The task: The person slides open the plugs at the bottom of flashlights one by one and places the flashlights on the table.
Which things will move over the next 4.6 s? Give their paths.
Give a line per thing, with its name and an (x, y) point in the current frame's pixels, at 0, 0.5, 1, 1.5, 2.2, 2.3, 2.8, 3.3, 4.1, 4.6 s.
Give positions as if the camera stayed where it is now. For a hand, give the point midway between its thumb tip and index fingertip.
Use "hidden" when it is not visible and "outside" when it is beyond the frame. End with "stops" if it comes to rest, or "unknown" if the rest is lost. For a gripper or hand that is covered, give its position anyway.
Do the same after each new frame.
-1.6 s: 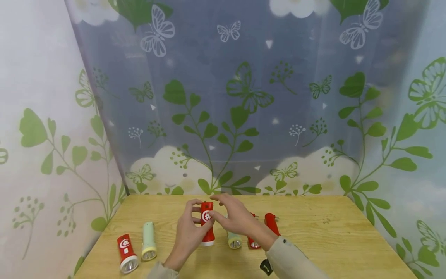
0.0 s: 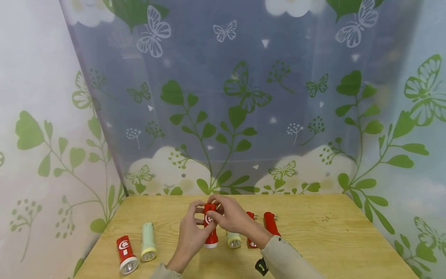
left hand: (213, 208) (213, 208) (213, 208) (211, 207) (207, 204) (207, 204) (204, 203) (204, 206) (206, 211) (206, 213)
right hand: (209, 206) (210, 206) (210, 206) (215, 195) (219, 212) (218, 215) (210, 226) (206, 233) (206, 242) (206, 241)

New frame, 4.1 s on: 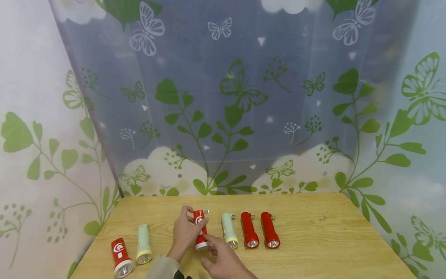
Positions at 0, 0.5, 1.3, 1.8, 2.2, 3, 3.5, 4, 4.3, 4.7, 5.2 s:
left hand: (203, 212) (203, 214) (203, 217) (204, 216) (206, 216) (207, 216) (205, 215) (190, 210) (171, 213) (152, 220) (150, 225)
right hand: (202, 244) (202, 243) (202, 242) (203, 241) (204, 240) (209, 239) (215, 229) (218, 224) (216, 227) (213, 232) (213, 236)

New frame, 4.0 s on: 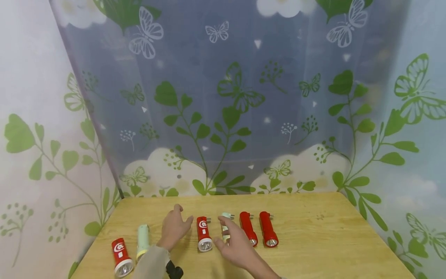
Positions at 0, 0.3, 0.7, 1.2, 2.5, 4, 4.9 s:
pale green flashlight with yellow rim: (143, 243) (143, 243) (143, 243) (145, 246) (145, 242) (169, 222) (187, 224)
left hand: (190, 210) (170, 213) (152, 220) (150, 225) (151, 227) (174, 208) (193, 208)
right hand: (216, 223) (215, 225) (212, 231) (212, 234) (226, 229) (227, 209) (210, 199)

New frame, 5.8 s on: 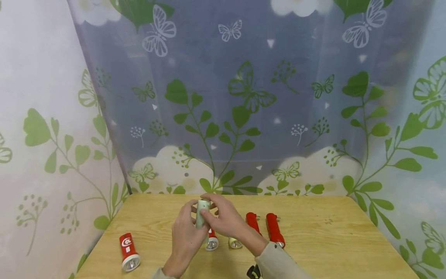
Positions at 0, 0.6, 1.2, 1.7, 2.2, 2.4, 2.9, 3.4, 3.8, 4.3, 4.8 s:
pale green flashlight with yellow rim: (202, 221) (201, 222) (201, 223) (201, 225) (201, 226) (201, 226) (200, 227) (202, 226) (198, 224) (192, 222) (187, 226)
left hand: (205, 206) (205, 206) (205, 207) (205, 209) (205, 209) (205, 209) (205, 210) (206, 208) (202, 205) (196, 203) (191, 206)
right hand: (201, 200) (200, 203) (200, 205) (201, 206) (200, 208) (201, 207) (203, 208) (205, 206) (209, 203) (206, 223) (195, 243)

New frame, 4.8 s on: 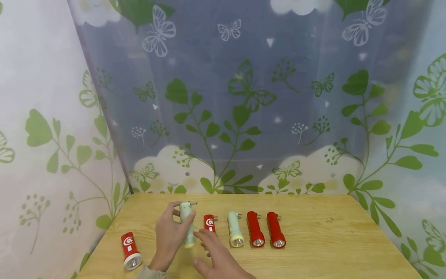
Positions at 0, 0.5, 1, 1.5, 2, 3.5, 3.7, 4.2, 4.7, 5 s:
left hand: (192, 205) (189, 207) (187, 207) (186, 208) (187, 209) (189, 217) stops
right hand: (195, 241) (188, 252) (186, 255) (185, 253) (185, 254) (186, 251) (186, 250) (186, 249) (187, 249) (190, 244)

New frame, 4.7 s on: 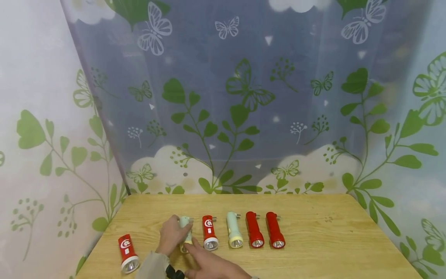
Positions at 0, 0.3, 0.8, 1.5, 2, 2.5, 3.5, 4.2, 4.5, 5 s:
red flashlight with white logo and rim: (128, 253) (128, 253) (128, 253) (128, 253) (128, 254) (127, 254) (141, 241) (160, 235) (167, 235) (184, 233)
left hand: (187, 218) (186, 216) (176, 211) (137, 231) (133, 238) (131, 236) (148, 223) (166, 216) (173, 215) (188, 212)
right hand: (186, 252) (189, 246) (197, 233) (196, 244) (202, 249) (205, 245) (213, 224) (211, 215) (208, 212) (200, 207)

